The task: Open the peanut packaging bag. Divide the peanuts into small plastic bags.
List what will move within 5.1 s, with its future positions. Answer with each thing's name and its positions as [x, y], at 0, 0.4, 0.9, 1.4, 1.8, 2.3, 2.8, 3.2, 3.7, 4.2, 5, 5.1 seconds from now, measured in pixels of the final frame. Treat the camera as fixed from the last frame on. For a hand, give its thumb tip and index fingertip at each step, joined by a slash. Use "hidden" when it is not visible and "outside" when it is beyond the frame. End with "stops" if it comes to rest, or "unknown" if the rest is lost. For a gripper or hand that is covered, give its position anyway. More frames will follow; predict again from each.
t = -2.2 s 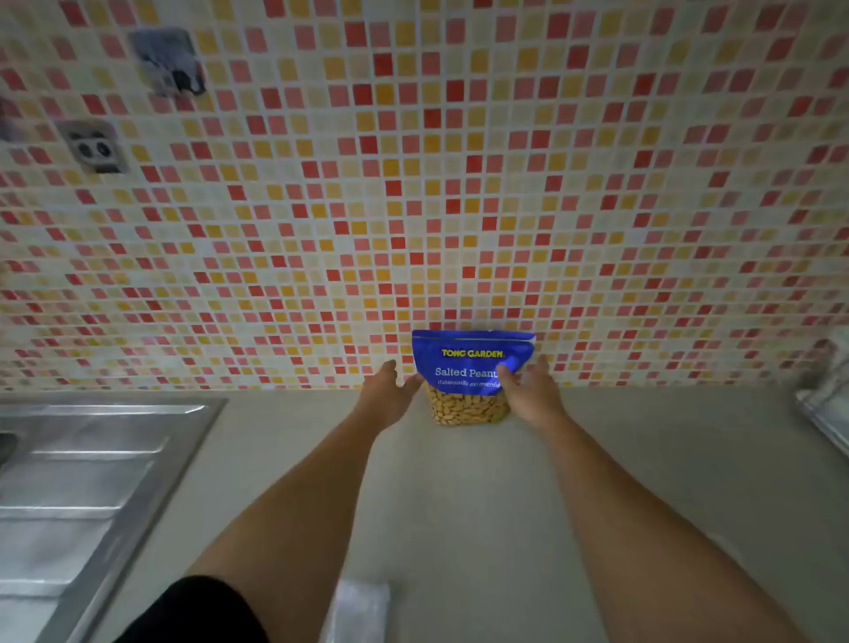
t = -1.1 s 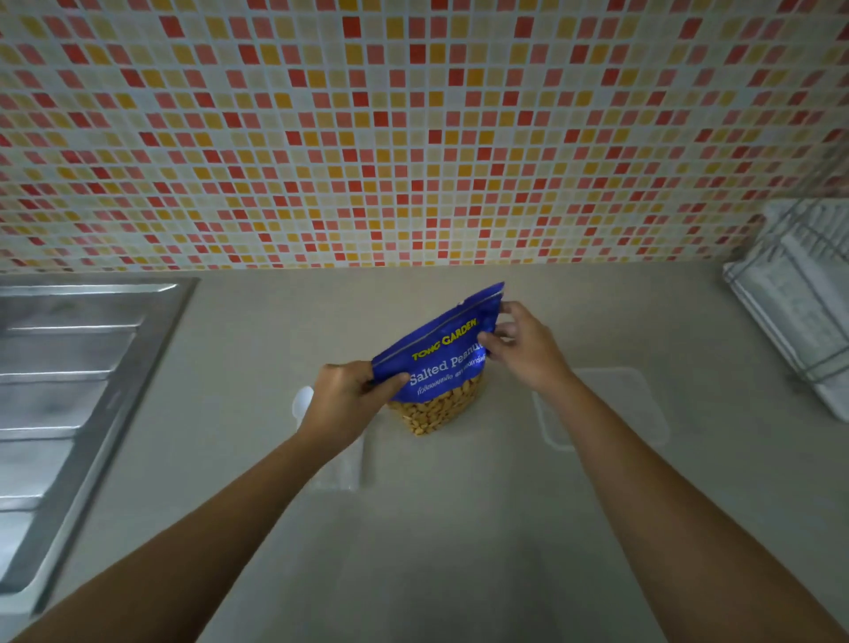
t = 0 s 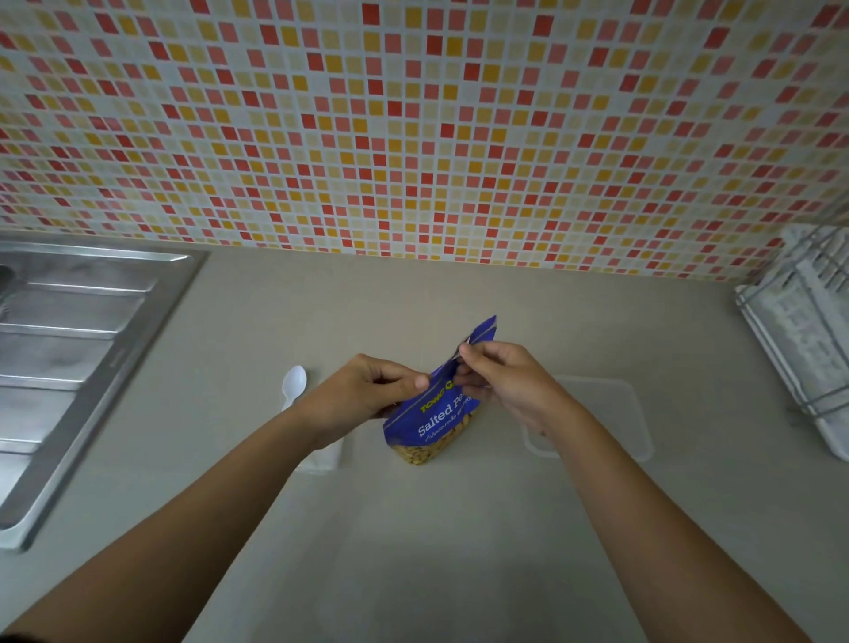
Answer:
blue salted peanut pouch: [436, 408] [435, 410] [433, 409] [435, 409] [432, 408] [432, 397] [425, 396] [425, 380] [423, 373] [420, 377] [420, 385] [420, 385]
left hand: [425, 381]/[438, 391] [446, 371]/[449, 379] [440, 361]/[431, 367] [441, 358]/[439, 365] [429, 356]/[428, 366] [423, 329]/[414, 331] [361, 365]/[374, 335] [373, 365]/[373, 370] [376, 359]/[372, 366] [364, 372]/[377, 360] [325, 447]/[323, 466] [326, 447]/[323, 466]
right hand: [459, 346]/[454, 362] [463, 356]/[461, 369] [463, 358]/[460, 367] [456, 349]/[459, 378] [458, 367]/[458, 376] [474, 398]/[476, 418] [513, 374]/[513, 359] [478, 388]/[489, 389] [468, 381]/[470, 378] [465, 387]/[469, 370] [415, 511]/[439, 471] [415, 511]/[439, 471]

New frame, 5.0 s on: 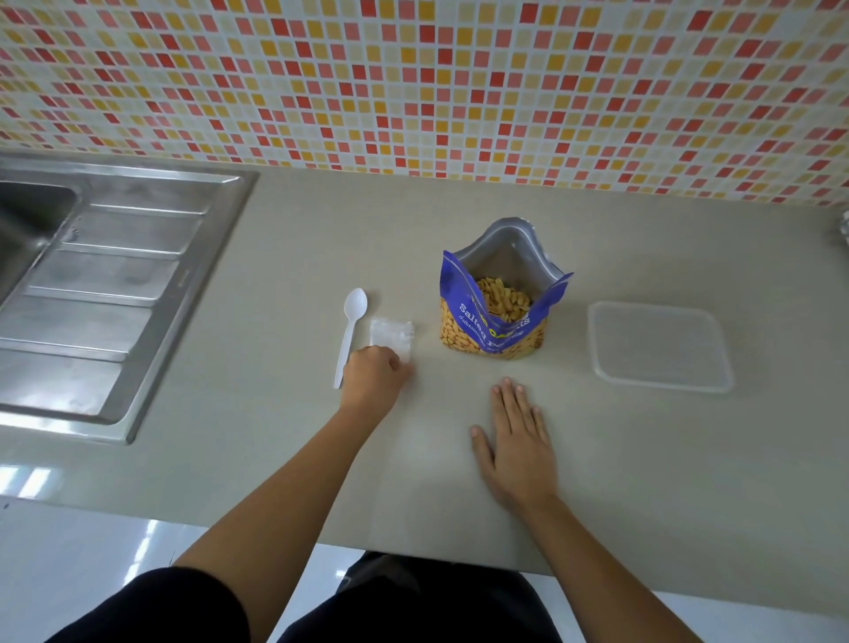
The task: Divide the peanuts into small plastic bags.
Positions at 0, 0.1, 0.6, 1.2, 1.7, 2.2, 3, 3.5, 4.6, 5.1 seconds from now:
small clear zip bag: [390, 342] [390, 342] [388, 344] [387, 348] [400, 271] [527, 244] [572, 218] [557, 221] [533, 225] [548, 235]
left hand: [391, 366]/[389, 383] [391, 366]/[390, 383] [381, 367]/[383, 376] [377, 365]/[382, 377] [385, 281]/[392, 289] [488, 245]/[506, 237] [509, 213]/[515, 200] [524, 203]/[542, 186] [481, 219]/[505, 199] [513, 250]/[510, 219]
right hand: [479, 429]/[501, 394] [479, 429]/[501, 394] [481, 429]/[502, 396] [479, 428]/[501, 392] [613, 347]/[597, 349] [578, 203]/[572, 190] [561, 208]/[558, 203] [586, 214]/[579, 195] [591, 211]/[584, 192] [559, 261]/[588, 151]

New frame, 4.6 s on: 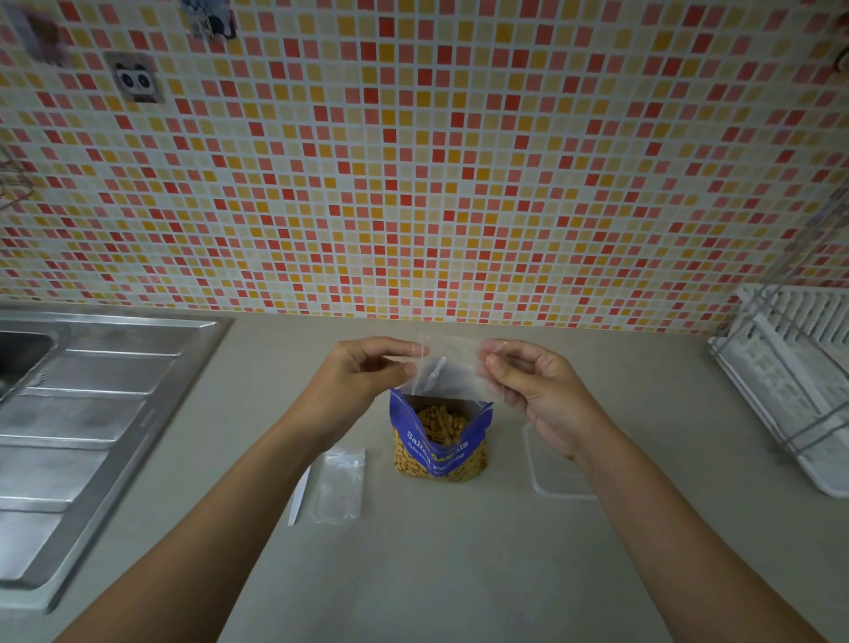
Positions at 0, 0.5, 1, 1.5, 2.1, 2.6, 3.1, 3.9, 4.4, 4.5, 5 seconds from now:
white plastic spoon: [299, 496] [299, 496] [299, 496] [299, 496] [299, 496] [361, 345] [389, 365] [433, 395] [399, 366] [398, 354] [415, 354]
small clear zip bag: [452, 369] [465, 376] [463, 391] [453, 393] [465, 390] [493, 374] [509, 376] [502, 387] [490, 391] [488, 391] [476, 389]
left hand: [411, 367]/[426, 354] [436, 390]/[433, 366] [444, 397]/[440, 383] [418, 393]/[424, 385] [301, 468]/[283, 487] [321, 353]/[337, 351] [436, 396]/[434, 393] [406, 365]/[409, 373] [365, 344]/[377, 349] [363, 331]/[374, 334] [381, 329]/[394, 334]
right hand: [488, 360]/[483, 346] [472, 396]/[482, 319] [436, 420]/[446, 357] [425, 418]/[435, 370] [437, 414]/[447, 363] [459, 394]/[477, 345] [478, 392]/[494, 345] [470, 400]/[490, 358] [457, 403]/[478, 365] [455, 403]/[476, 365] [443, 404]/[465, 369]

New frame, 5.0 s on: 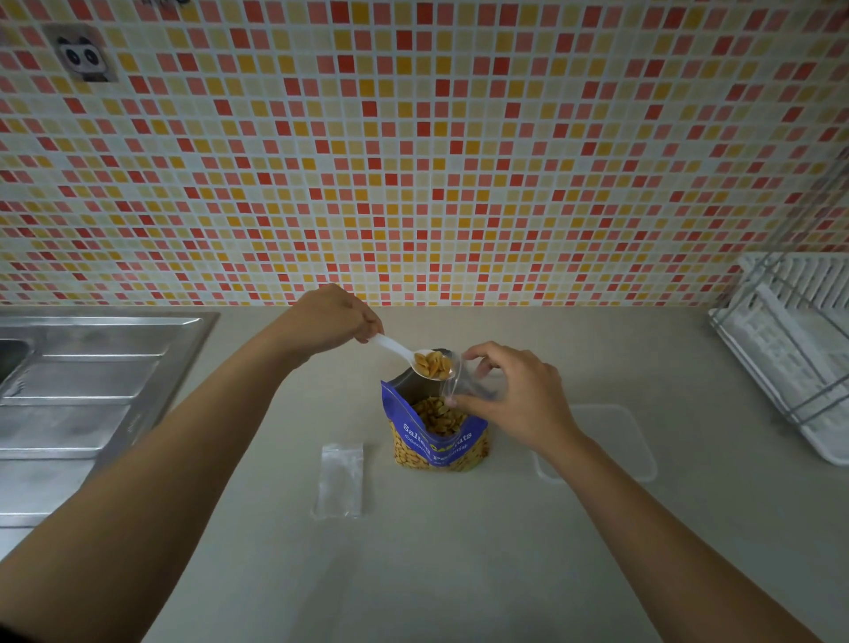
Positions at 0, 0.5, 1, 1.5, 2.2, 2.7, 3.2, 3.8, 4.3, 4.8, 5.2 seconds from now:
white plastic spoon: [407, 354] [423, 359] [448, 336] [457, 325] [418, 376] [431, 389] [444, 401] [420, 383] [405, 346] [447, 318] [417, 393]
small clear zip bag: [475, 381] [467, 376] [474, 367] [476, 368] [521, 373] [530, 371] [529, 373] [508, 385] [479, 382] [479, 369] [503, 372]
left hand: [371, 321]/[385, 326] [394, 321]/[404, 330] [438, 283]/[441, 294] [445, 264]/[442, 281] [399, 332]/[398, 341] [437, 385]/[429, 379] [433, 372]/[425, 380] [382, 357]/[393, 361] [365, 315]/[378, 319] [444, 247]/[444, 255] [401, 346]/[412, 346]
right hand: [441, 398]/[462, 359] [431, 402]/[450, 354] [443, 381]/[463, 345] [435, 376]/[468, 328] [486, 373]/[505, 332] [495, 368]/[517, 327] [495, 372]/[517, 328] [475, 393]/[493, 346] [447, 394]/[470, 348] [442, 366]/[466, 329] [483, 347]/[503, 329]

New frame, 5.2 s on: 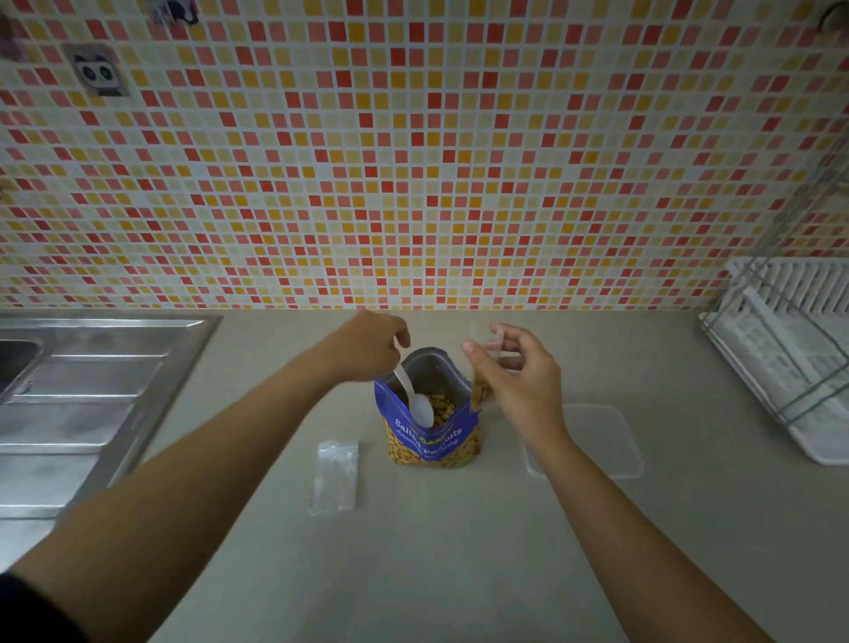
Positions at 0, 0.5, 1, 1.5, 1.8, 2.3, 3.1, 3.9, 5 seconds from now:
small clear zip bag: [487, 366] [496, 348] [514, 357] [553, 550] [563, 548] stops
small clear zip bag: hidden hidden hidden hidden hidden hidden [329, 475] [391, 341] [449, 370]
left hand: [392, 343]/[403, 343] [416, 341]/[414, 326] [487, 382]/[497, 385] [533, 570]/[539, 595] [545, 569]/[546, 571] [416, 520]/[418, 533] [315, 476]/[307, 475] [377, 355]/[376, 354] [413, 365]/[425, 347]
right hand: [468, 343]/[489, 327] [489, 317]/[502, 312] [523, 326]/[527, 322] [558, 521]/[562, 522] [569, 523]/[571, 518] [505, 514]/[503, 510] [385, 557]/[406, 514] [416, 375]/[429, 358] [472, 363]/[472, 350]

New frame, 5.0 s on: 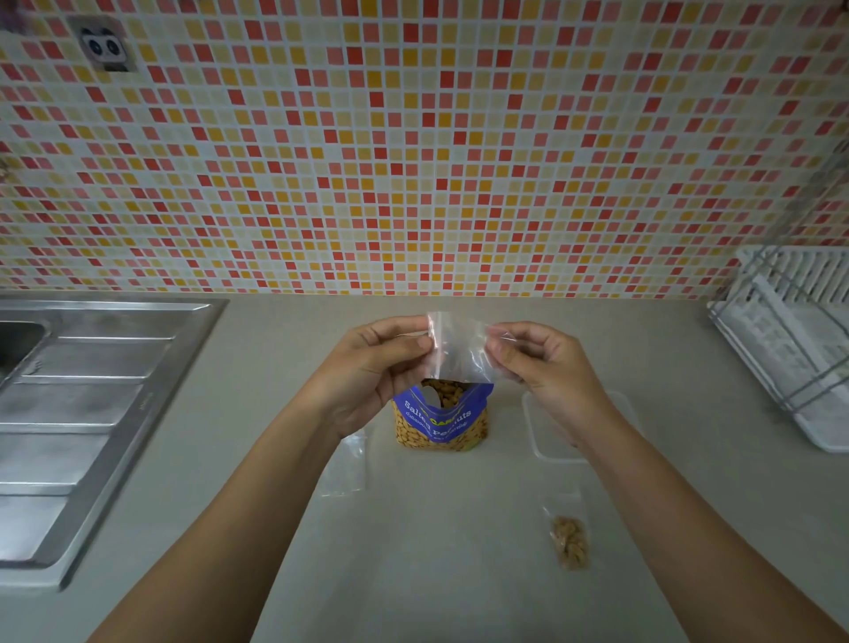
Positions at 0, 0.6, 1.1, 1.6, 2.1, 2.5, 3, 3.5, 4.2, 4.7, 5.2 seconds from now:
white plastic spoon: [428, 394] [428, 394] [428, 394] [428, 394] [428, 394] [428, 394] [428, 394] [428, 394] [428, 394] [422, 388] [416, 382]
small clear zip bag: [463, 349] [458, 349] [461, 350] [450, 347] [440, 347] [446, 349] [448, 346] [456, 353] [457, 362] [456, 370] [508, 344]
left hand: [427, 343]/[440, 325] [440, 341]/[451, 328] [429, 344]/[423, 332] [417, 339]/[412, 333] [398, 331]/[398, 324] [407, 330]/[414, 336] [415, 334]/[423, 344] [408, 349]/[427, 345] [429, 374]/[430, 349] [444, 378]/[435, 366] [414, 354]/[409, 342]
right hand: [486, 342]/[487, 329] [469, 344]/[469, 335] [478, 341]/[477, 333] [471, 342]/[474, 331] [457, 344]/[459, 333] [465, 338]/[466, 328] [472, 344]/[470, 334] [477, 342]/[467, 337] [473, 362]/[470, 310] [431, 399]/[435, 341] [472, 360]/[484, 314]

